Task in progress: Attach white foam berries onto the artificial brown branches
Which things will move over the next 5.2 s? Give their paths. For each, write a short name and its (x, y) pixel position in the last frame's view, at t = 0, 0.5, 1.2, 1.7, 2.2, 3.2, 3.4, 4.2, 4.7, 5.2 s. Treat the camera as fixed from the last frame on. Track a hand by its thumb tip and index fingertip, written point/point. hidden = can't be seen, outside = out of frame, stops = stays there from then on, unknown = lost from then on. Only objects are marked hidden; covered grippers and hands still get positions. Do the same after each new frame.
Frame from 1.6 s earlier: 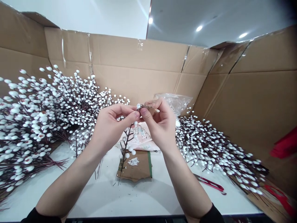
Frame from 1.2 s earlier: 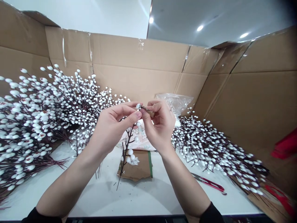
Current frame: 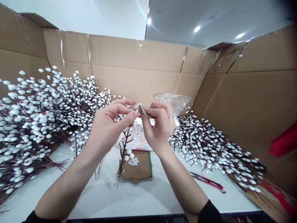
brown branch with white berries: (125, 146) (124, 138) (129, 139) (119, 157) hidden hidden hidden hidden hidden hidden
small cardboard glue scrap: (143, 111) (146, 137) (157, 124) (156, 120) (157, 125) (159, 124) (160, 124) (161, 124) (159, 122) (162, 120)
left hand: (137, 114)/(135, 119) (133, 110)/(131, 116) (145, 120)/(142, 123) (145, 127)/(147, 132) (147, 130)/(149, 136) (149, 128)/(154, 135) (149, 128)/(154, 135) (151, 129)/(159, 135) (150, 127)/(155, 131) (149, 126)/(154, 132)
right hand: (145, 111)/(145, 115) (143, 138)/(146, 138) (158, 124)/(156, 123) (155, 123)/(154, 121) (156, 128)/(156, 125) (158, 125)/(159, 125) (158, 125)/(159, 124) (161, 125)/(159, 123) (159, 121)/(159, 121) (158, 124)/(166, 125)

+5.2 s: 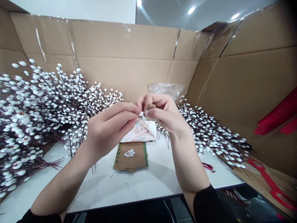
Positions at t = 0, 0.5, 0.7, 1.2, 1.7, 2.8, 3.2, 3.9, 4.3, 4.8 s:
brown branch with white berries: hidden hidden hidden (118, 136) (123, 137) (134, 140) (134, 143) (135, 144) stops
small cardboard glue scrap: (148, 110) (151, 110) (152, 108) (144, 132) (142, 145) hidden hidden hidden hidden hidden
left hand: (134, 116)/(140, 123) (137, 121)/(143, 127) (138, 121)/(145, 127) (132, 112)/(132, 114) (133, 113)/(132, 115) (145, 123)/(142, 123) (145, 127)/(141, 128) (142, 130)/(135, 132) (143, 129)/(136, 132) (144, 130)/(136, 134)
right hand: (145, 114)/(153, 115) (148, 115)/(156, 116) (148, 114)/(156, 115) (141, 131)/(142, 133) (138, 141)/(139, 141) (131, 151)/(131, 148) (131, 152)/(130, 149) (132, 153)/(131, 151) stops

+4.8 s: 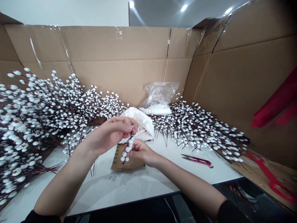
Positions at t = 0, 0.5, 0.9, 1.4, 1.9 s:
brown branch with white berries: (128, 145) (127, 141) (131, 135) (152, 119) (156, 116)
left hand: (132, 130)/(124, 135) (128, 118)/(129, 123) (123, 109)/(126, 112) (135, 138)/(140, 137) (144, 135)/(142, 137)
right hand: (126, 154)/(125, 153) (127, 152)/(127, 150) (131, 142)/(132, 144) (148, 125)/(151, 127) (153, 121)/(153, 122)

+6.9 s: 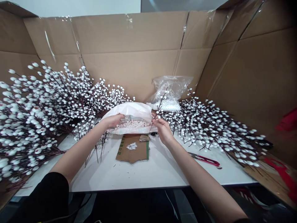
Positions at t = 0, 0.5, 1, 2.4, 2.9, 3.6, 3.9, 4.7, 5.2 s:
brown branch with white berries: (158, 110) (154, 111) (156, 111) (145, 113) (144, 113) (141, 113) (135, 119) (134, 122) (133, 123)
white foam berry: hidden hidden hidden hidden hidden hidden (129, 130) (133, 133) (134, 135)
right hand: (152, 120)/(154, 122) (150, 122)/(151, 125) (151, 121)/(153, 124) (142, 129)/(143, 132) (141, 130)/(142, 133) (141, 130)/(143, 133) (141, 130)/(143, 133) (138, 136)/(140, 140) (139, 137)/(139, 141)

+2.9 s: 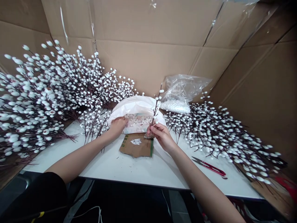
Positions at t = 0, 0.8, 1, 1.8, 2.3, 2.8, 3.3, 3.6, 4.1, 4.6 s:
brown branch with white berries: (155, 110) (152, 110) (145, 114) (143, 118) (142, 118) (143, 119) (142, 118) (141, 120) stops
white foam berry: hidden hidden (138, 125) (142, 128) (143, 131) (142, 130) (142, 130) (142, 131) stops
left hand: (125, 124)/(127, 125) (126, 125)/(131, 124) (138, 127)/(139, 124) (143, 130)/(143, 128) (144, 132)/(144, 131) (143, 131)/(144, 129) (141, 130)/(144, 128) (142, 132)/(144, 129) (142, 132)/(144, 130) (143, 134)/(145, 131)
right hand: (150, 127)/(150, 130) (151, 127)/(152, 130) (150, 127)/(152, 130) (147, 132)/(148, 137) (147, 134)/(147, 138) (146, 133)/(147, 138) (147, 132)/(148, 138) (146, 133)/(148, 139) stops

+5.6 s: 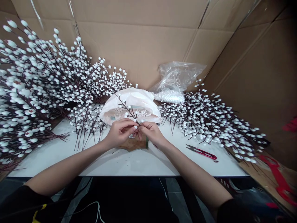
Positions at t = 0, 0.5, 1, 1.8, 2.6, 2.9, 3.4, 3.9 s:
white foam berry: (135, 128) (135, 124) (136, 125) (135, 128) (135, 129) (136, 128) (136, 127) (134, 119)
left hand: (136, 129)/(139, 126) (135, 125)/(137, 123) (135, 126)/(137, 123) (136, 129)/(139, 127) (136, 129)/(137, 128) (136, 129)/(138, 128) (137, 128)/(140, 126) (135, 124)/(136, 121)

